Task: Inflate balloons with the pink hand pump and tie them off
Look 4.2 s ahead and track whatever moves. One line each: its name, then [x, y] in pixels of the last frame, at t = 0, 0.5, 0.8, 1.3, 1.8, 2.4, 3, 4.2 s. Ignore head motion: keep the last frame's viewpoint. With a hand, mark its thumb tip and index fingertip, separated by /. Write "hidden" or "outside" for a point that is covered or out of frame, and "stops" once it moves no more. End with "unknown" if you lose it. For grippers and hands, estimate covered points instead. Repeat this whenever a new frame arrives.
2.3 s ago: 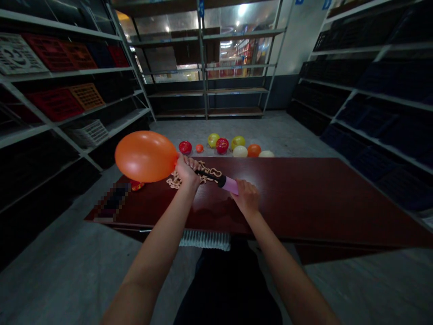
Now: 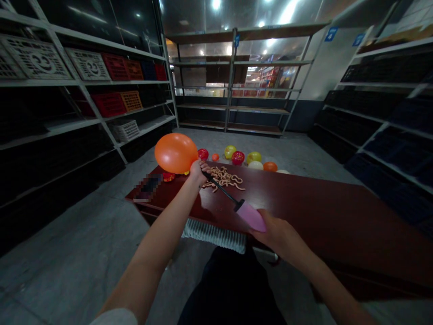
orange balloon: [176, 153] [197, 155] [191, 146] [158, 143] [179, 162] [168, 160] [181, 162] [171, 156]
pink hand pump: [246, 212] [233, 202] [242, 208] [258, 187] [250, 181] [263, 194] [251, 188] [252, 193]
left hand: [202, 158]/[197, 164] [219, 158]/[213, 166] [220, 156]/[214, 163] [195, 145]/[198, 155] [215, 154]/[221, 165] [202, 157]/[202, 164] [216, 160]/[221, 174] [210, 157]/[214, 170]
right hand: [252, 228]/[253, 219] [231, 194]/[223, 200] [239, 205]/[236, 210] [267, 197]/[266, 181] [254, 191]/[255, 177] [272, 204]/[270, 189] [255, 197]/[258, 185] [258, 203]/[259, 191]

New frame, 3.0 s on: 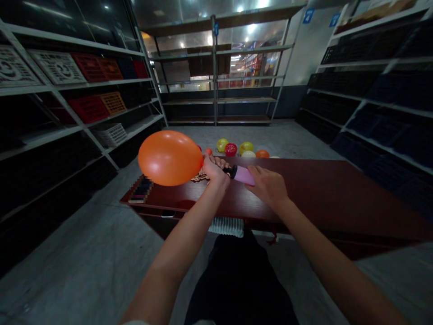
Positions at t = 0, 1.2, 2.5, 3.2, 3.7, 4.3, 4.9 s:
orange balloon: [170, 158] [159, 153] [156, 148] [159, 149] [148, 151] [168, 147] [154, 154]
pink hand pump: [242, 174] [244, 179] [241, 177] [246, 180] [248, 178] [239, 176] [253, 178]
left hand: [206, 152]/[212, 164] [199, 149]/[204, 162] [196, 144]/[202, 158] [194, 151]/[196, 161] [185, 147]/[190, 158] [204, 150]/[207, 161] [189, 148]/[191, 159]
right hand: [247, 183]/[249, 171] [251, 188]/[250, 176] [244, 187]/[246, 176] [254, 185]/[256, 174] [252, 185]/[252, 176] [246, 183]/[248, 173] [259, 186]/[259, 177]

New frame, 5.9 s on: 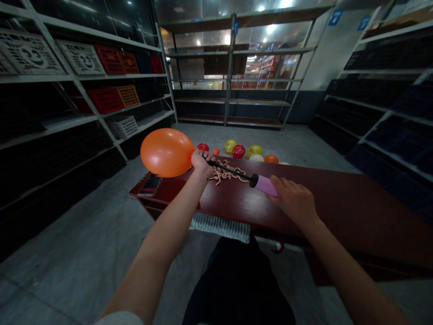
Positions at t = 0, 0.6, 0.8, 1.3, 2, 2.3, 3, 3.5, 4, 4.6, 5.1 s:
orange balloon: [168, 153] [168, 161] [163, 146] [167, 166] [212, 143] [189, 164] [214, 153] [191, 156] [180, 152] [194, 153] [173, 165]
pink hand pump: [261, 183] [248, 177] [244, 181] [254, 193] [262, 192] [258, 191] [266, 192] [261, 192] stops
left hand: [201, 148]/[201, 156] [208, 147]/[214, 161] [211, 151]/[215, 164] [202, 168]/[201, 174] [242, 166]/[242, 176] [222, 160]/[224, 170] [241, 160]/[246, 173] [222, 157]/[225, 168] [216, 155]/[221, 166] [227, 162]/[230, 171] [205, 159]/[209, 168]
right hand: [268, 192]/[271, 179] [252, 184]/[257, 175] [249, 189]/[252, 178] [257, 202]/[259, 189] [263, 199]/[267, 188] [262, 199]/[264, 188] [269, 197]/[271, 189] [266, 198]/[267, 189] [266, 198]/[269, 189] stops

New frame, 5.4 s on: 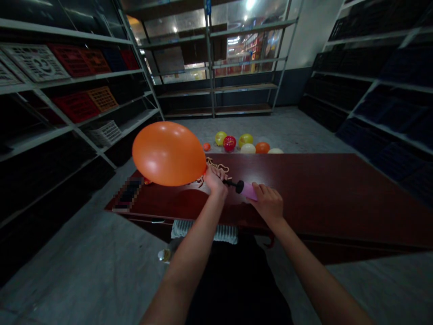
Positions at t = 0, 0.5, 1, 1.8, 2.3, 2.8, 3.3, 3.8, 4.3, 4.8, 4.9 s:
orange balloon: [169, 153] [161, 165] [121, 178] [144, 190] [122, 170] [188, 149] [236, 133] [223, 119] [231, 113] [229, 120] [228, 120]
pink hand pump: [247, 190] [243, 191] [236, 190] [220, 192] [242, 188] [241, 191] stops
left hand: [209, 163]/[213, 174] [201, 164]/[205, 174] [168, 162]/[174, 175] [187, 174]/[190, 184] [172, 168]/[174, 180] unknown
right hand: [249, 194]/[252, 184] [249, 196]/[250, 186] [243, 195]/[245, 185] [220, 200]/[211, 185] [240, 191]/[237, 178] [232, 176]/[238, 169] [225, 168]/[216, 157] [228, 149]/[226, 151] [232, 134]/[233, 135] [229, 134]/[229, 136] [228, 135]/[228, 137]

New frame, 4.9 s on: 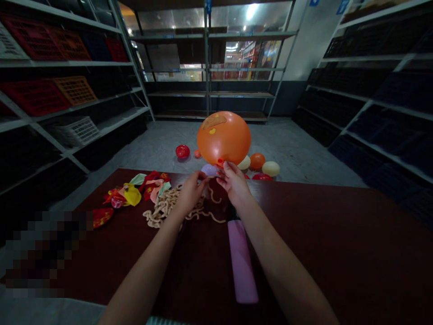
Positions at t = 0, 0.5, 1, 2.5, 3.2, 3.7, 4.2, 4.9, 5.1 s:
orange balloon: [224, 139] [214, 138] [214, 142] [223, 142] [237, 141] [226, 147] [207, 158] [220, 147] [220, 152]
short beige string: [204, 183] [220, 162] [223, 157] [217, 159] [220, 163] [229, 164] [235, 167] [225, 164] [225, 164]
left hand: [206, 178]/[206, 178] [220, 162]/[220, 156] [220, 171]/[221, 161] [213, 152]/[214, 155] [219, 157]/[219, 158] [223, 163]/[224, 165] [232, 175]/[236, 174] [222, 168]/[221, 168] [221, 164]/[218, 167]
right hand: [223, 161]/[223, 162] [213, 167]/[212, 166] [216, 170]/[215, 163] [225, 155]/[222, 166] [215, 169]/[217, 172] [236, 166]/[237, 173] [236, 163]/[239, 168] [228, 157]/[228, 171] [226, 162]/[225, 160]

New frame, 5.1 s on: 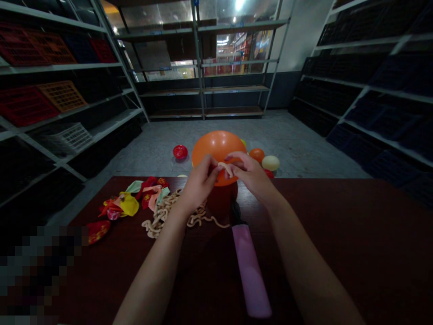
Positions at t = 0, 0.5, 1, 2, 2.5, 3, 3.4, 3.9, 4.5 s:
orange balloon: [219, 154] [220, 157] [213, 159] [212, 161] [212, 162] [213, 154] [210, 145] [209, 139] [207, 138]
short beige string: [225, 167] [217, 165] [219, 165] [223, 161] [211, 159] [220, 155] stops
left hand: [222, 167]/[218, 170] [221, 162]/[221, 167] [222, 160]/[224, 163] [221, 158]/[220, 160] [204, 148]/[209, 160] [225, 160]/[226, 155] [225, 161]/[227, 158] [227, 163]/[229, 156] [226, 164]/[226, 162]
right hand: [227, 165]/[225, 163] [226, 172]/[220, 174] [219, 171]/[216, 175] [212, 174]/[213, 174] [214, 170]/[216, 171] [225, 162]/[223, 162] [226, 162]/[224, 162] [229, 160]/[226, 162] [229, 161]/[227, 163]

